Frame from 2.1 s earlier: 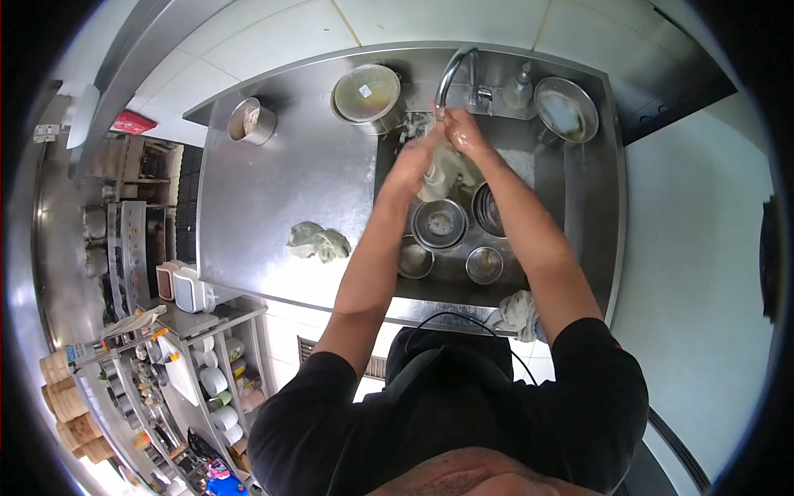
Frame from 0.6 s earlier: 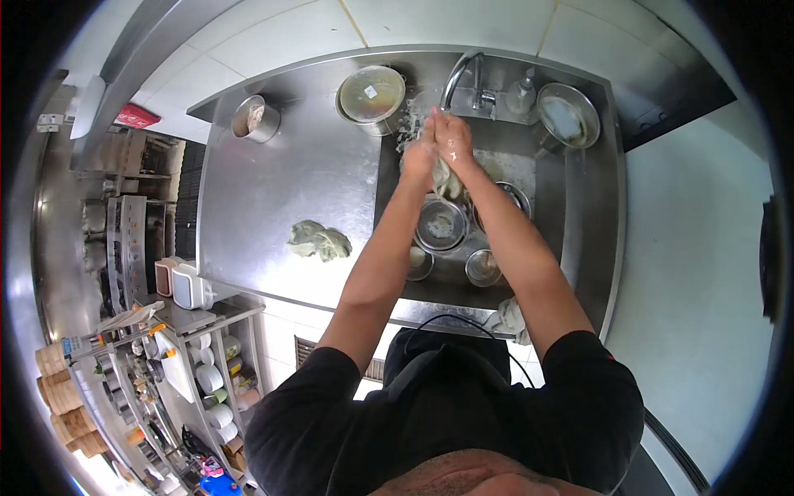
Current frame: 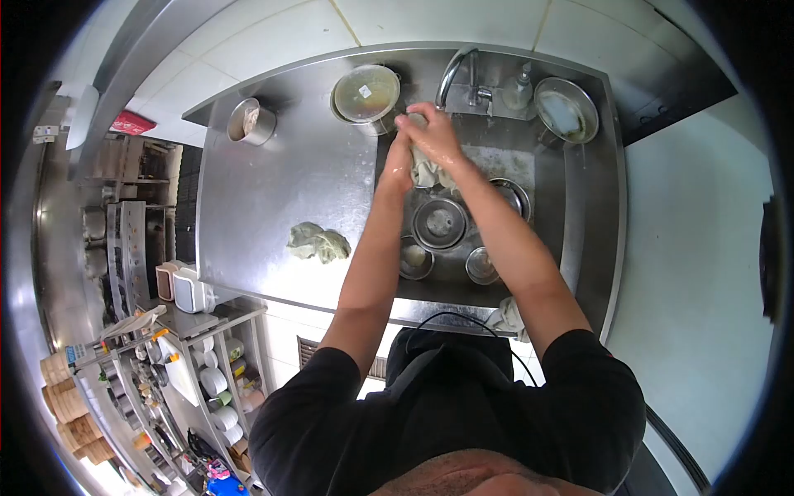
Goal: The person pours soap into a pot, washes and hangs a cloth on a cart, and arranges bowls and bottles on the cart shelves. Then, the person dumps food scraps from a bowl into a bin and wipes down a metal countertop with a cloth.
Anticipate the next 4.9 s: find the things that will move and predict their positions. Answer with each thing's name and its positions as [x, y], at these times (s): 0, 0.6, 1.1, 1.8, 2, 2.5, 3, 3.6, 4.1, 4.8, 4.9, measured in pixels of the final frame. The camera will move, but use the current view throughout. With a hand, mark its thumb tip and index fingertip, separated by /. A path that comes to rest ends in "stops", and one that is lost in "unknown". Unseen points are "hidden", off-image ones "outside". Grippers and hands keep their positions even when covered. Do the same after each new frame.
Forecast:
off-white cloth: [428, 164] [416, 153] [435, 163] [409, 154] [415, 166] [429, 151] [438, 157] [430, 143] [433, 140] [425, 132] [433, 156]
left hand: [407, 121]/[425, 118] [387, 123]/[403, 118] [423, 134]/[434, 135] [376, 147]/[397, 136] [391, 130]/[412, 129] [413, 116]/[426, 112] [424, 121]/[432, 121] [421, 149]/[437, 142] [417, 130]/[435, 126] [409, 124]/[429, 126] [416, 127]/[427, 135]
right hand: [407, 115]/[412, 117] [448, 117]/[433, 126] [432, 110]/[432, 120] [440, 118]/[444, 101] [396, 143]/[398, 129] [439, 110]/[432, 112] [437, 103]/[429, 111] [452, 114]/[461, 101] [425, 138]/[437, 122] [412, 123]/[428, 115] [418, 117]/[432, 118]

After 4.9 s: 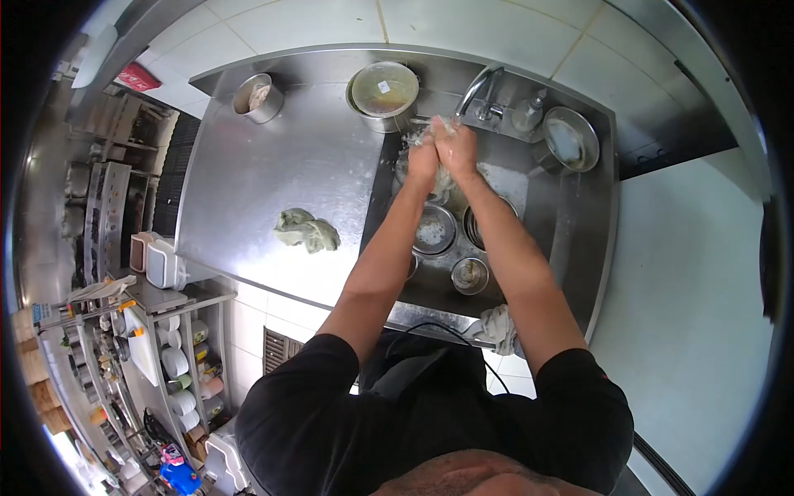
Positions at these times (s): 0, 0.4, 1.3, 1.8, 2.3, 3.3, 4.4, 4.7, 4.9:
off-white cloth: [439, 161] [458, 165] [455, 140] [437, 151] [454, 169] [454, 163] [455, 164] [451, 168] [452, 136]
left hand: [428, 131]/[435, 141] [422, 193]/[399, 169] [460, 119]/[458, 116] [386, 157]/[376, 135] [459, 170]/[470, 171] [467, 175]/[472, 175] [456, 154]/[471, 163] [472, 157]/[466, 154] [465, 146]/[452, 140]
right hand: [434, 121]/[445, 125] [475, 120]/[479, 117] [432, 175]/[458, 142] [461, 154]/[455, 133] [446, 130]/[453, 124] [449, 124]/[444, 128] [458, 122]/[444, 121] [438, 119]/[442, 120] [441, 116]/[449, 116]

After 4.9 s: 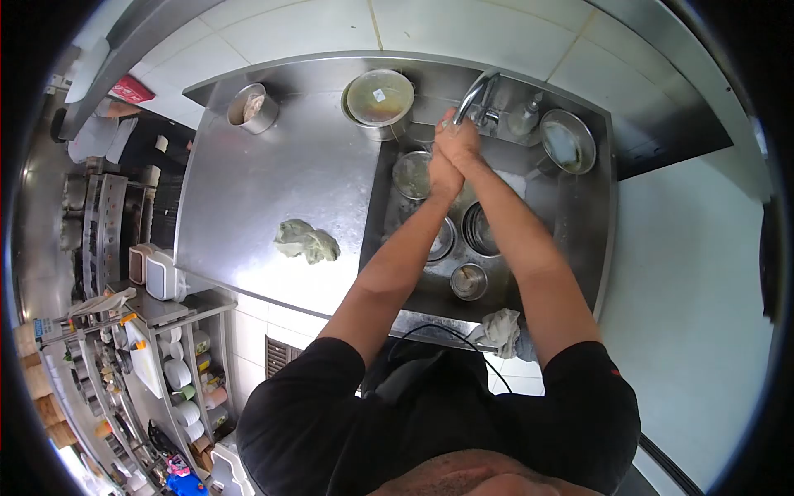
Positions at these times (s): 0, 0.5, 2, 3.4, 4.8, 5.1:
off-white cloth: [449, 143] [460, 167] [448, 189] [265, 341] [219, 466] [196, 460]
left hand: [462, 153]/[449, 147] [457, 157]/[480, 174] [467, 192]/[465, 198] [286, 343]/[288, 350] [230, 471]/[226, 468] [202, 466]/[199, 464]
right hand: [438, 124]/[446, 123] [471, 124]/[438, 126] [429, 156]/[436, 161] [494, 124]/[493, 130] [214, 461]/[213, 466] [192, 455]/[189, 457]

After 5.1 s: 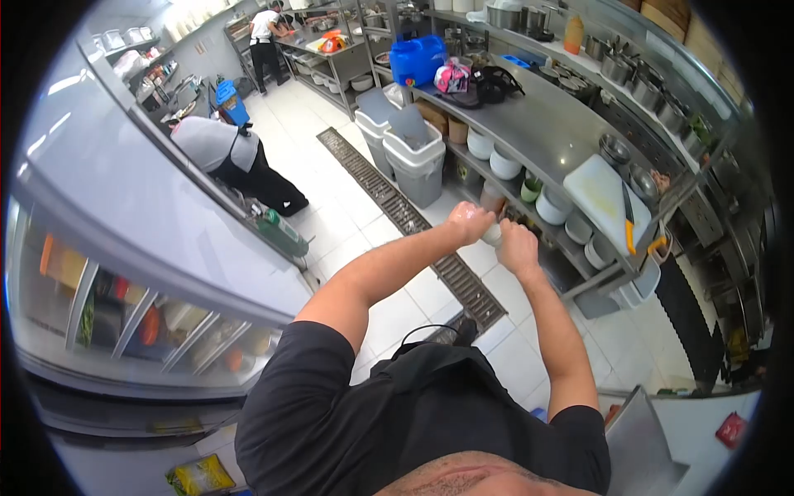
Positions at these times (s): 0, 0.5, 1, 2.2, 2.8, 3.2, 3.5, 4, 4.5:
off-white cloth: [493, 233] [434, 97] [395, 61] [391, 75] [392, 77] [377, 67] [356, 64] [346, 43] [347, 16]
left hand: [477, 228]/[481, 223] [424, 89]/[424, 87] [394, 54]/[394, 53] [395, 84]/[396, 85] [393, 87]/[395, 88] [377, 70]/[377, 68] [351, 66]/[357, 60] [350, 34]/[352, 36] [345, 12]/[350, 9]
right hand: [506, 241]/[506, 230] [439, 107]/[443, 97] [390, 68]/[391, 68] [386, 65]/[386, 68] [388, 65]/[387, 67] [375, 59]/[371, 62] [360, 60]/[360, 68] [350, 40]/[357, 38] [350, 13]/[356, 13]

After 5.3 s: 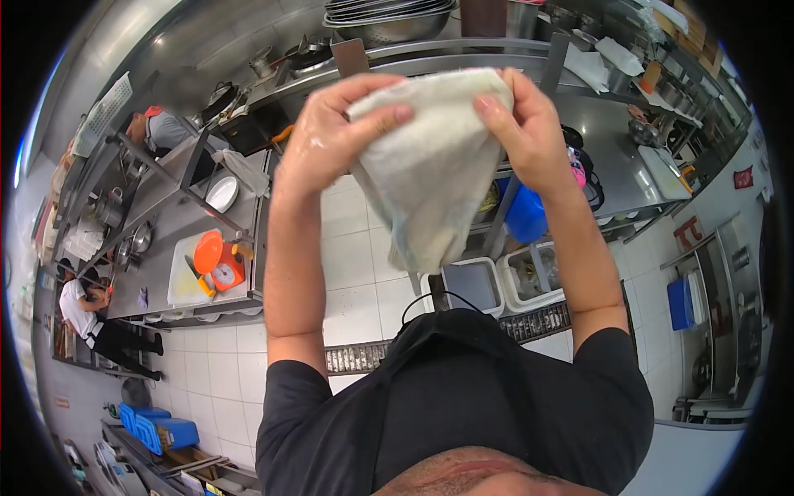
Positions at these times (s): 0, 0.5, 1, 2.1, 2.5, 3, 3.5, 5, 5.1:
off-white cloth: [428, 161] [436, 163] [453, 111] [450, 144] [479, 132] [537, 140] [475, 130] [487, 125] [485, 123]
left hand: [411, 115]/[402, 97] [371, 88]/[348, 100] outside/[353, 17] [417, 66]/[391, 43] [431, 159]/[430, 145] [463, 155]/[437, 146] [376, 22]/[371, 16] [447, 33]/[411, 41] [439, 33]/[411, 37]
right hand: [477, 98]/[483, 106] [485, 56]/[489, 55] [518, 22]/[525, 34] [426, 33]/[401, 44] [522, 9]/[505, 8] [591, 16]/[578, 9] [563, 12]/[562, 13] [535, 32]/[544, 39] [533, 35]/[538, 38]

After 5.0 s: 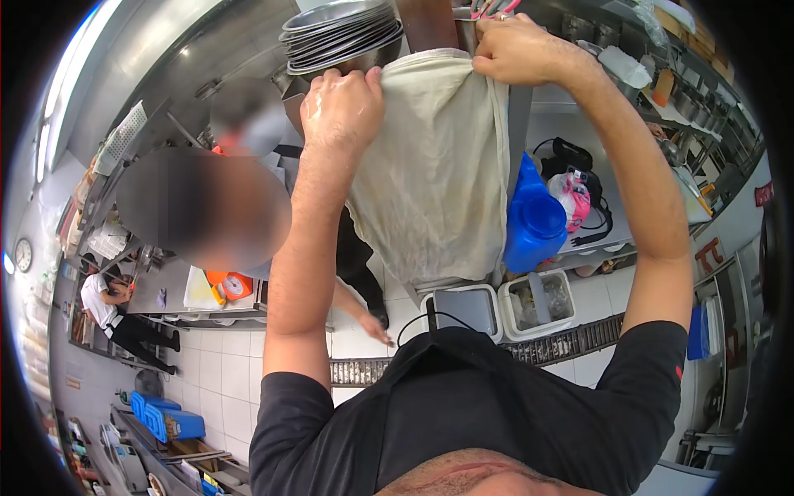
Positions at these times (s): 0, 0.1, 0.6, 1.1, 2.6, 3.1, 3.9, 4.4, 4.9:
off-white cloth: [432, 167] [432, 165] [427, 176] [431, 183] [447, 180] [445, 172] [455, 166] [445, 174] [427, 175]
left hand: [381, 75]/[355, 86] [374, 76]/[354, 82] [377, 88]/[379, 81] [391, 70]/[382, 66] [402, 60]/[379, 82] [399, 65]/[383, 74] [380, 63]/[366, 84] [379, 77]/[371, 72] [392, 71]/[374, 84]
right hand: [481, 55]/[499, 60] [483, 58]/[493, 59] [462, 90]/[461, 63] [420, 79]/[460, 67] [436, 66]/[458, 69] [433, 76]/[442, 61] [392, 89]/[396, 76] [386, 97]/[390, 86] [442, 83]/[455, 63]

